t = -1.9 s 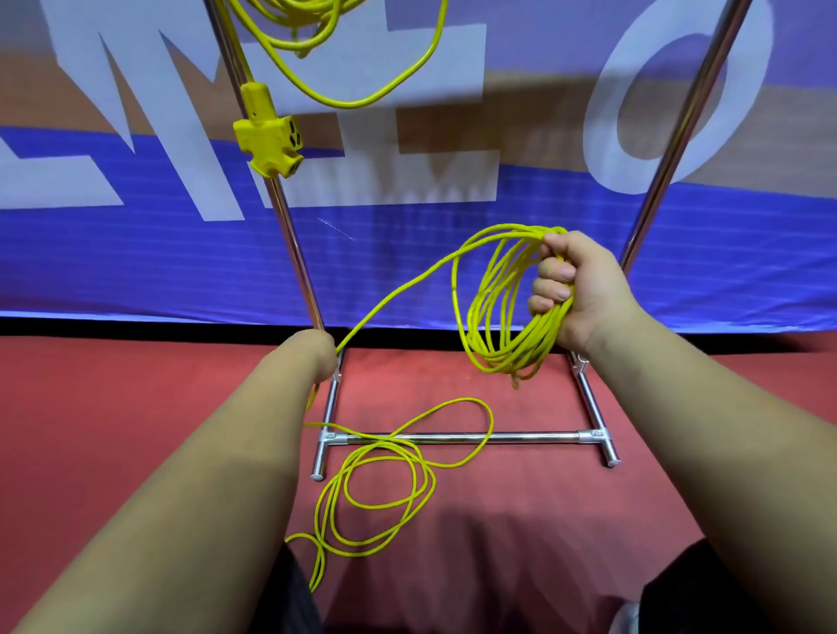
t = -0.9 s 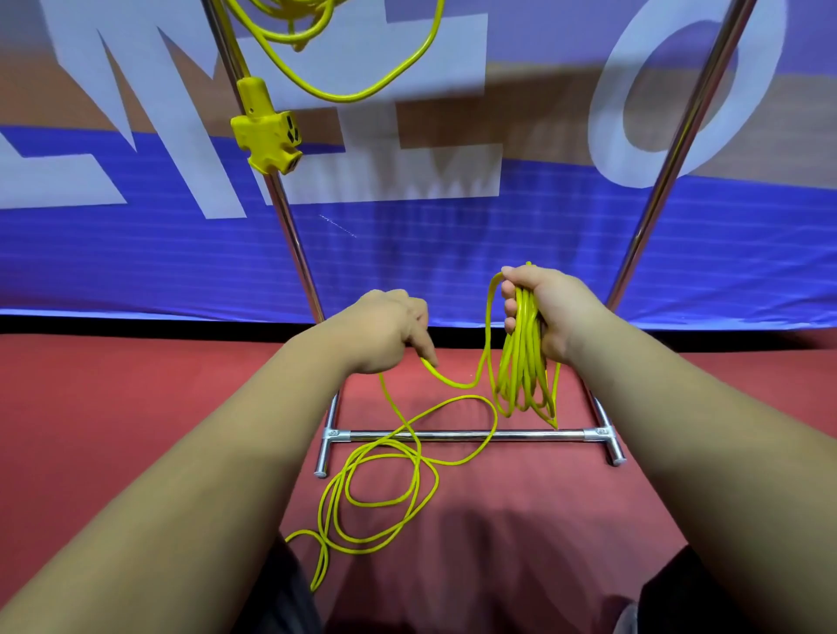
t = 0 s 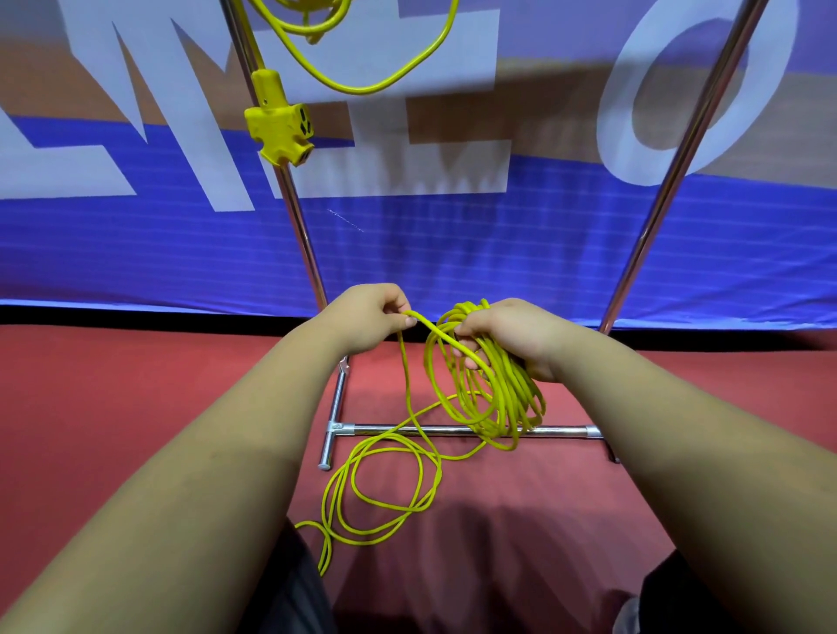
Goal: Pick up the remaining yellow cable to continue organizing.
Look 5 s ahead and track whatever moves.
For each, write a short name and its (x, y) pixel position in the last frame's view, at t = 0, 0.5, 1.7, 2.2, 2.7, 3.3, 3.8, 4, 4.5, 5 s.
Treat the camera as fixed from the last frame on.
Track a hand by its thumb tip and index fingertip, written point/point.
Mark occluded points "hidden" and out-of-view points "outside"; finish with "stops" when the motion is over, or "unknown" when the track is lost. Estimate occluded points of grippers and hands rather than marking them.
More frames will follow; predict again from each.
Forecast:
long yellow cable: (497, 379) (480, 364) (498, 363) (480, 356) (489, 317) (550, 330) (533, 340) (509, 360) (504, 368) (493, 373)
left hand: (412, 321)/(404, 320) (433, 296)/(452, 276) (415, 288)/(441, 273) (397, 346)/(400, 340) (419, 419)/(417, 385) (372, 305)/(357, 321) (437, 333)/(485, 307) (447, 326)/(446, 298) (403, 353)/(406, 353) (419, 299)/(471, 267)
right hand: (459, 334)/(462, 347) (454, 311)/(440, 323) (452, 261)/(456, 284) (462, 282)/(454, 295) (515, 241)/(498, 247) (564, 244)/(559, 243) (505, 270)/(503, 273) (473, 311)/(470, 314) (470, 310)/(495, 317) (471, 315)/(459, 325)

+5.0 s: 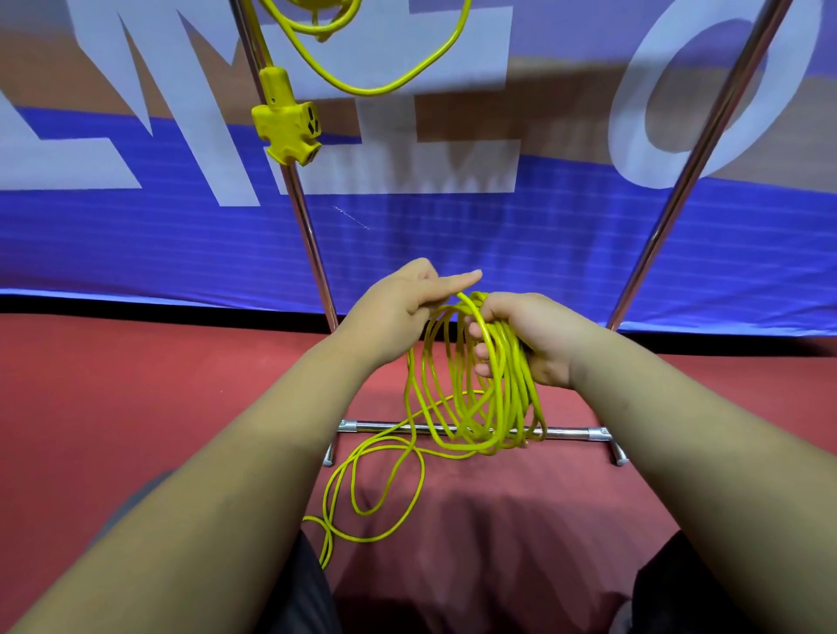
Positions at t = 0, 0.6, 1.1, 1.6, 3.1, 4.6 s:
long yellow cable: (497, 379) (481, 365) (529, 325) (507, 316) (512, 367) (487, 340)
left hand: (424, 303)/(477, 272) (364, 288)/(380, 275) (392, 344)/(379, 326) (424, 401)/(413, 403) (449, 318)/(442, 307) (412, 326)/(414, 338)
right hand: (476, 321)/(464, 330) (465, 297)/(478, 303) (541, 251)/(543, 261) (542, 238)/(538, 250) (476, 317)/(464, 332) (480, 290)/(477, 313)

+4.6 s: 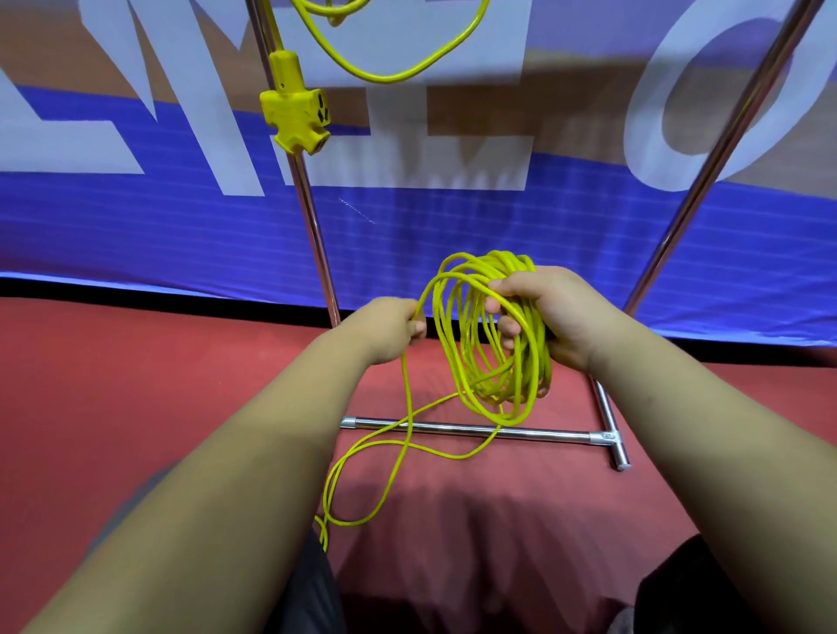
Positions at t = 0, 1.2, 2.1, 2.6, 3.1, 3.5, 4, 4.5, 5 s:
long yellow cable: (494, 340) (500, 361) (500, 369) (498, 343) (567, 298) (566, 330) (550, 343) (520, 362) (513, 373)
left hand: (417, 324)/(419, 336) (428, 292)/(435, 281) (436, 300)/(446, 286) (403, 331)/(404, 336) (367, 350)/(355, 353) (399, 319)/(389, 320) (439, 319)/(476, 315) (480, 314)/(456, 302) (414, 295)/(414, 303)
right hand: (490, 289)/(487, 312) (473, 282)/(477, 313) (466, 303)/(470, 320) (514, 271)/(521, 279) (616, 223)/(621, 233) (592, 246)/(598, 257) (534, 270)/(536, 280) (494, 306)/(485, 311) (488, 305)/(483, 318)

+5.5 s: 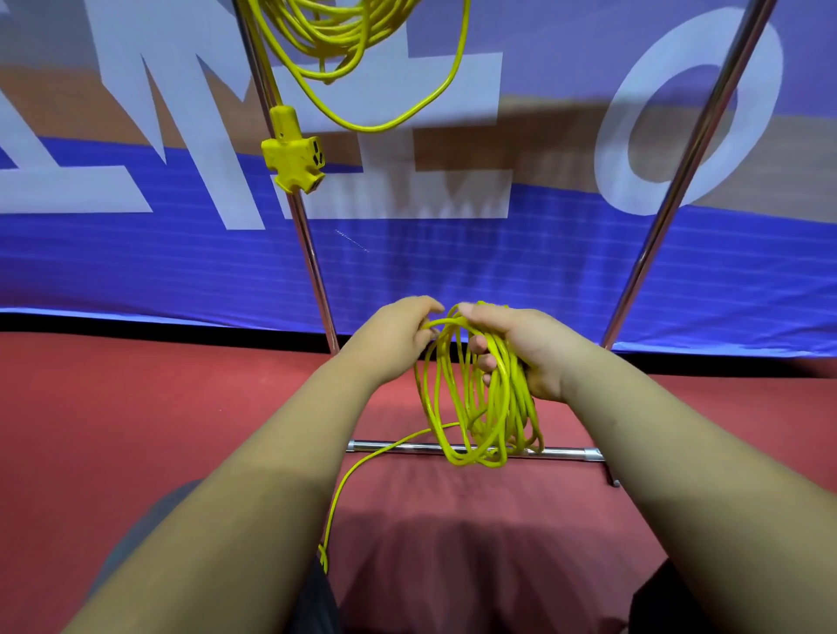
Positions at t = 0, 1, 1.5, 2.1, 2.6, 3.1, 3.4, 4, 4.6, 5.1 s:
long yellow cable: (492, 390) (509, 364) (488, 361) (529, 337) (523, 361) (474, 387) (475, 383) (481, 383) (461, 393) (490, 314)
left hand: (428, 328)/(443, 310) (352, 322)/(363, 321) (352, 344)/(360, 352) (370, 307)/(354, 325) (429, 377)/(453, 376) (445, 337)/(426, 326) (386, 379)/(378, 378) (432, 321)/(445, 313) (403, 330)/(400, 330) (355, 384)/(340, 400)
right hand: (457, 313)/(461, 329) (495, 290)/(506, 299) (506, 295)/(506, 303) (558, 266)/(565, 276) (500, 297)/(506, 308) (453, 336)/(461, 348) (478, 313)/(485, 325) (465, 335)/(448, 339) (444, 340)/(450, 344) (536, 255)/(550, 266)

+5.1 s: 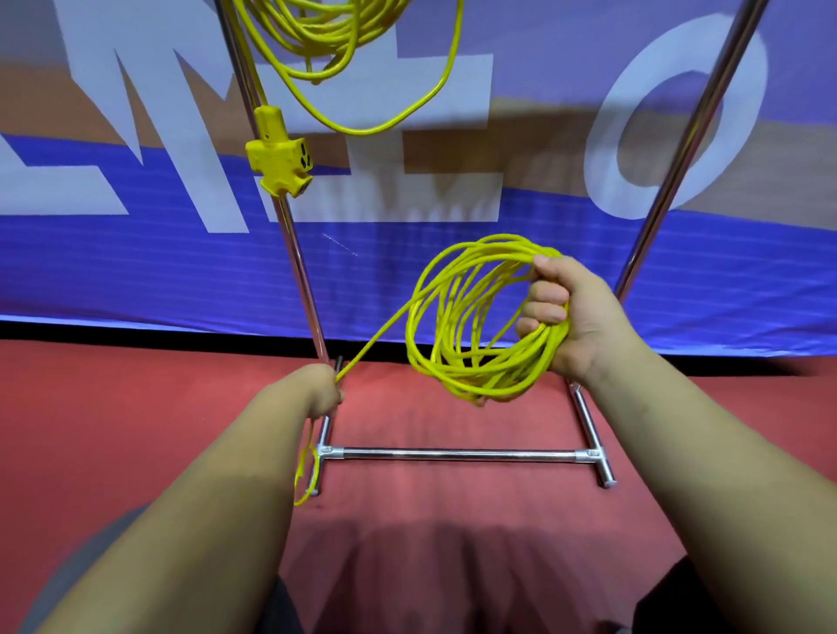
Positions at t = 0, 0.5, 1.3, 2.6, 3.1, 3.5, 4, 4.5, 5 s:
long yellow cable: (484, 320) (536, 348) (478, 402) (466, 416) (483, 429) (493, 427) (492, 430) (475, 377) (505, 368)
left hand: (345, 393)/(329, 409) (374, 365)/(391, 367) (445, 361)/(415, 350) (429, 378)/(412, 352) (372, 337)/(393, 316) (302, 338)/(325, 324) (324, 346)/(327, 341) (404, 410)/(412, 417) (386, 356)/(378, 354)
right hand: (531, 261)/(545, 273) (542, 275)/(548, 283) (452, 347)/(469, 361) (424, 369)/(429, 377) (454, 387)/(468, 392) (471, 383)/(480, 390) (465, 388)/(460, 402) (476, 337)/(472, 348) (492, 328)/(486, 337)

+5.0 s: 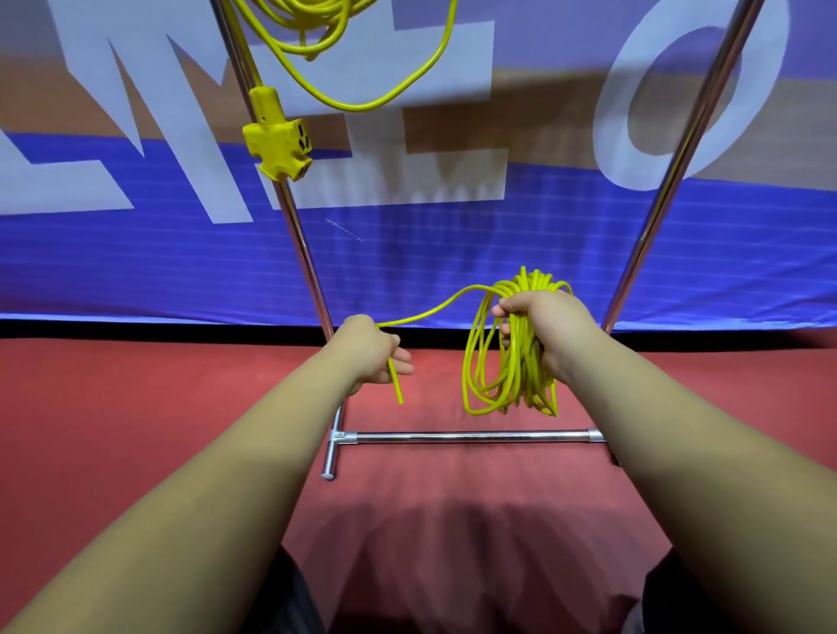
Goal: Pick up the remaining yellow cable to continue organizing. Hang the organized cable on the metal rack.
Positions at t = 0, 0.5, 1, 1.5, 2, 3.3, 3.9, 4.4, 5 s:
long yellow cable: (515, 348) (505, 353) (495, 359) (483, 379) (493, 417) outside outside outside outside
left hand: (394, 340)/(386, 338) (408, 353)/(411, 358) (455, 346)/(446, 347) (425, 336)/(426, 314) (467, 359)/(468, 336) outside outside outside outside
right hand: (500, 308)/(495, 316) (487, 315)/(481, 320) (470, 320)/(466, 326) (456, 343)/(455, 347) (487, 377)/(484, 370) outside outside outside outside

